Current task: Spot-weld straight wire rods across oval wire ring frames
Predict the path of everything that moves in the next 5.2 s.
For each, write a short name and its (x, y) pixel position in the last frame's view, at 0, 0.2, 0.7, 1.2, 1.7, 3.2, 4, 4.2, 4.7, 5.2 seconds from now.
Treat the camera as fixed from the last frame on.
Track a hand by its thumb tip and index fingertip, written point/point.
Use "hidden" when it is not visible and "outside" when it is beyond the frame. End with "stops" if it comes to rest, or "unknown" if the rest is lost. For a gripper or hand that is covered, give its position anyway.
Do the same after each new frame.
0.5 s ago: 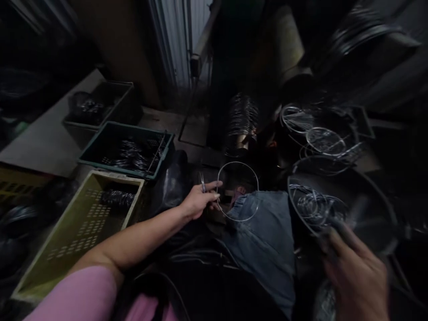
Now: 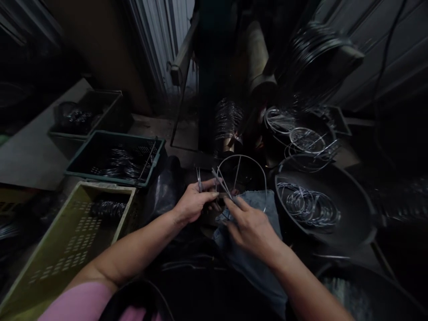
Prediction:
oval wire ring: (241, 185) (242, 183) (246, 174) (245, 168) (246, 166) (220, 173) (222, 168) (223, 168) (217, 168) (222, 164)
bunch of straight wire rods: (223, 185) (218, 184) (220, 179) (219, 171) (221, 165) (218, 175) (222, 169) (226, 165) (223, 179) (179, 166)
bunch of wire rings: (199, 181) (198, 179) (200, 174) (199, 169) (201, 164) (177, 166) (179, 168) (176, 169) (179, 194) (180, 191)
left hand: (220, 194)/(222, 180) (220, 193)/(222, 178) (222, 186)/(224, 172) (222, 180)/(224, 167) (224, 174)/(227, 163) (198, 178)/(201, 166) (200, 171)/(203, 161) (194, 172)/(199, 163) (194, 196)/(199, 187) (196, 194)/(202, 187)
right hand: (228, 218)/(222, 198) (226, 217)/(218, 196) (229, 210)/(220, 192) (228, 201)/(219, 186) (229, 195)/(219, 182) (233, 201)/(224, 189) (237, 196)/(227, 183) (239, 196)/(229, 183) (251, 200)/(231, 193) (194, 169)/(196, 173)

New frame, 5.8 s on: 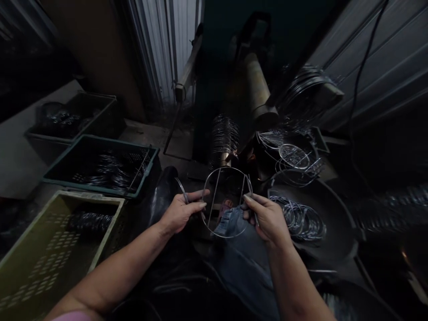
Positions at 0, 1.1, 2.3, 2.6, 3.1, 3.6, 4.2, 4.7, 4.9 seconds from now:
oval wire ring: (227, 202) (228, 186) (242, 189) (228, 172) hidden hidden hidden hidden hidden
oval wire ring: hidden hidden hidden hidden (209, 223) (230, 213) (230, 231) (233, 199) (239, 197)
bunch of straight wire rods: (252, 196) (252, 175) (272, 192) (264, 165) (232, 195) (275, 208) (278, 224) (213, 200) (215, 199)
bunch of wire rings: (183, 193) (181, 182) (199, 172) (186, 188) (188, 202) (192, 208) (197, 216) (192, 196) (195, 195)
left hand: (206, 204)/(208, 192) (208, 189)/(207, 178) (221, 182)/(224, 176) (197, 194)/(195, 180) (202, 212)/(208, 201) (217, 221)/(213, 204) (219, 230)/(218, 214) (215, 212)/(217, 193) (216, 212)/(219, 192)
right hand: (246, 195)/(243, 200) (240, 171)/(242, 175) (264, 180)/(262, 181) (248, 170)/(250, 171) (229, 213)/(224, 212) (263, 221)/(256, 221) (260, 243)/(264, 221) (218, 239)/(214, 216) (224, 234)/(216, 213)

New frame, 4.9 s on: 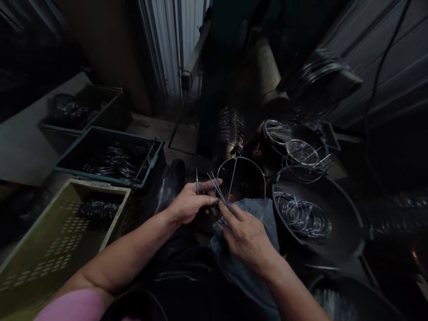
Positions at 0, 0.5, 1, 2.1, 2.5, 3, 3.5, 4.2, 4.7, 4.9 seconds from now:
oval wire ring: (241, 186) (249, 178) (253, 175) (222, 187) (224, 179) (225, 174) (224, 174) (218, 199) (228, 182) (229, 178)
bunch of straight wire rods: (217, 188) (224, 181) (227, 174) (221, 186) (223, 180) (226, 175) (235, 168) (241, 169) (255, 151) (256, 147)
bunch of wire rings: (197, 184) (206, 174) (209, 168) (178, 176) (180, 171) (182, 167) (180, 184) (177, 181) (185, 167) (185, 164)
left hand: (218, 200)/(222, 182) (226, 189)/(230, 172) (230, 182)/(234, 167) (197, 190)/(203, 175) (200, 185)/(205, 170) (202, 180)/(207, 166) (197, 178)/(201, 174) (198, 190)/(201, 181) (208, 174)/(208, 166) (208, 170)/(209, 162)
right hand: (225, 222)/(218, 202) (234, 213)/(224, 194) (237, 205)/(227, 191) (223, 223)/(224, 200) (226, 216)/(226, 194) (231, 208)/(230, 190) (232, 197)/(224, 183) (239, 182)/(239, 183) (242, 163)/(245, 164) (243, 157)/(247, 158)

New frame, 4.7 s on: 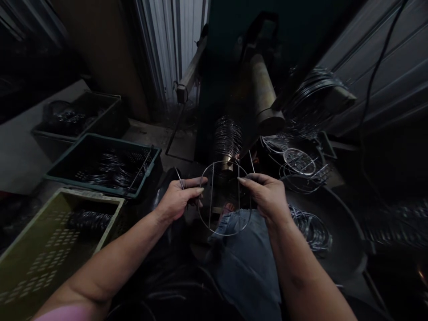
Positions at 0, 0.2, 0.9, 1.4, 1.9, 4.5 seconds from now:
oval wire ring: (225, 198) (227, 193) (223, 199) (240, 198) (241, 193) hidden
bunch of straight wire rods: (253, 166) (254, 162) (252, 170) (271, 171) (274, 168) (275, 224)
bunch of wire rings: (181, 181) (181, 178) (187, 171) (209, 164) hidden hidden
left hand: (204, 189)/(205, 180) (205, 185)/(206, 176) (214, 181)/(212, 173) (235, 179)/(233, 172) (219, 178)/(220, 180) (223, 244)/(216, 220)
right hand: (240, 178)/(244, 178) (241, 172)/(245, 172) (246, 182)/(249, 180) (265, 186)/(268, 184) (263, 181)/(266, 179) (270, 234)/(266, 235)

